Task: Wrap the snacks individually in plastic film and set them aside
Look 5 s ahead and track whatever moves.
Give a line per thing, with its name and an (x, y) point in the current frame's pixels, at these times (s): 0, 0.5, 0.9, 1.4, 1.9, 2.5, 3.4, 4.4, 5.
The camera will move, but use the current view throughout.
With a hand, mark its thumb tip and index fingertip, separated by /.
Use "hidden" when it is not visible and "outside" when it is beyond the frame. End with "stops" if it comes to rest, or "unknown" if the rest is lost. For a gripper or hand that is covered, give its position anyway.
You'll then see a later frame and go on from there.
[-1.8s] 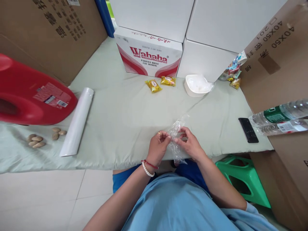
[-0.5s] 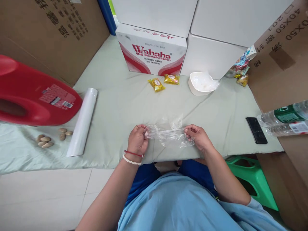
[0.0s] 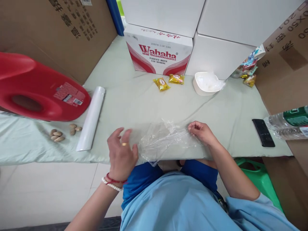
clear plastic film sheet: (166, 140) (175, 136) (169, 136) (171, 124) (178, 121) (174, 121) (178, 123) (170, 128) (170, 128)
yellow snack packet: (162, 84) (162, 84) (162, 84) (162, 84) (162, 84) (162, 84) (162, 84) (163, 80) (171, 120)
left hand: (140, 144)/(137, 135) (155, 140)/(158, 130) (151, 139)/(153, 129) (146, 138)/(147, 135) (156, 115)/(154, 116) (152, 123)/(145, 128) (156, 119)/(156, 117) (159, 115)/(155, 106) (158, 114)/(156, 106)
right hand: (187, 129)/(189, 129) (197, 122)/(198, 123) (174, 120)/(176, 119) (179, 100)/(178, 96) (171, 144)/(167, 136) (182, 148)/(177, 144) (150, 135)/(149, 122) (165, 84)/(165, 81) (175, 123)/(174, 114)

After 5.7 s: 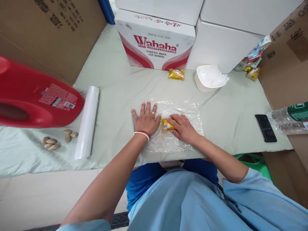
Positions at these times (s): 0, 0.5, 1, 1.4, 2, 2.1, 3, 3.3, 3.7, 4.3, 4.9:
yellow snack packet: (168, 124) (171, 121) (174, 121) (174, 121) (174, 121) (174, 121) (174, 121) (174, 121) (174, 121) (173, 117) (173, 124)
yellow snack packet: (177, 74) (177, 74) (174, 74) (200, 97) (210, 112) (211, 111) (173, 115) (190, 110) (218, 116) (222, 120) (222, 120)
right hand: (171, 130)/(165, 120) (174, 122)/(171, 112) (174, 80)/(176, 70) (204, 95)/(202, 97) (210, 117)/(211, 109) (211, 115)/(211, 108) (181, 123)/(172, 107) (192, 117)/(193, 102) (213, 119)/(214, 111) (173, 122)/(171, 114) (192, 153)/(188, 144)

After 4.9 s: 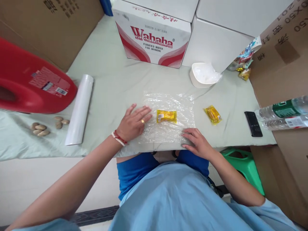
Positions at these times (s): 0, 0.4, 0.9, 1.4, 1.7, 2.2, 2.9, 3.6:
clear plastic film sheet: (168, 119) (168, 117) (163, 107) (165, 111) (169, 110) (162, 118) (170, 114) (168, 115)
left hand: (145, 121)/(152, 114) (145, 146)/(146, 132) (140, 110)/(138, 111) (144, 116)/(149, 112) (165, 117)/(168, 118) (139, 117)/(145, 114) (166, 117)/(164, 118) (165, 114)/(158, 111)
right hand: (184, 144)/(181, 136) (187, 133)/(185, 134) (186, 109)/(185, 110) (169, 99)/(168, 92) (169, 98)/(168, 99) (170, 124)/(160, 123) (164, 125)/(162, 126) (176, 117)/(177, 118)

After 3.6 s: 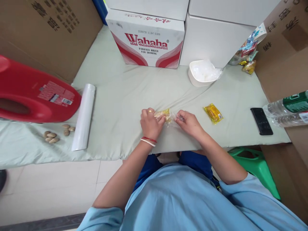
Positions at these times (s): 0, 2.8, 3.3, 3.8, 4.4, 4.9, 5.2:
yellow snack packet: (163, 116) hidden (235, 63) stops
crumpled clear plastic film: hidden hidden hidden (206, 73) (204, 72) (202, 65) (166, 105)
right hand: (175, 119)/(176, 120) (231, 57)/(244, 49) (248, 53)/(240, 59) (213, 63)/(213, 63) (210, 63)/(211, 62) (206, 66)/(208, 70) (173, 105)/(175, 109)

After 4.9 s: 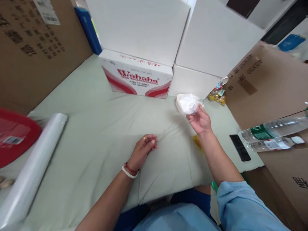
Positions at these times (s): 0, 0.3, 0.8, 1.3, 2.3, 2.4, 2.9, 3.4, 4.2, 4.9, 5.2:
crumpled clear plastic film: (191, 105) (157, 139) (159, 142) (163, 143) (160, 141) (159, 141) (156, 137) (153, 140) (158, 141) (158, 146) (158, 146)
pink translucent plastic bowl: hidden hidden hidden hidden (99, 91) (99, 91) (99, 91) (100, 87) (169, 101) (163, 94) (207, 131)
pile of assorted snack packets: hidden hidden hidden hidden (94, 82) (94, 82) (94, 82) (94, 78) (157, 103) (154, 104) (154, 104)
left hand: (157, 139)/(157, 137) (151, 137)/(148, 141) (159, 142)/(156, 141) (162, 146)/(159, 144) (155, 140)/(151, 134) (156, 140)/(151, 134) (147, 139)/(139, 135) (104, 95)/(91, 93) (141, 105)/(139, 108) (129, 125)/(133, 126) (169, 145)/(173, 143)
right hand: (195, 107)/(196, 108) (165, 140)/(167, 142) (163, 142)/(163, 142) (164, 140)/(165, 140) (163, 143)/(166, 131) (160, 145)/(161, 136) (179, 129)/(178, 130) (162, 142)/(156, 139) (164, 140)/(158, 140) (190, 137)/(180, 120) (235, 155)/(219, 138)

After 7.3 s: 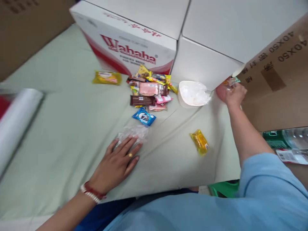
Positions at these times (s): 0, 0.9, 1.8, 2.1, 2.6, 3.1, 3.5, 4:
crumpled clear plastic film: (133, 135) (139, 147) (146, 143) hidden hidden hidden (151, 142) (146, 151)
pink translucent plastic bowl: (225, 90) (217, 105) (229, 89) (253, 77) (249, 71) (244, 65) stops
left hand: (136, 158)/(142, 145) (127, 153)/(124, 141) (132, 150)/(136, 147) unknown
right hand: (229, 90)/(233, 85) (155, 144)/(161, 141) (228, 102)/(229, 99) (247, 91)/(246, 90) unknown

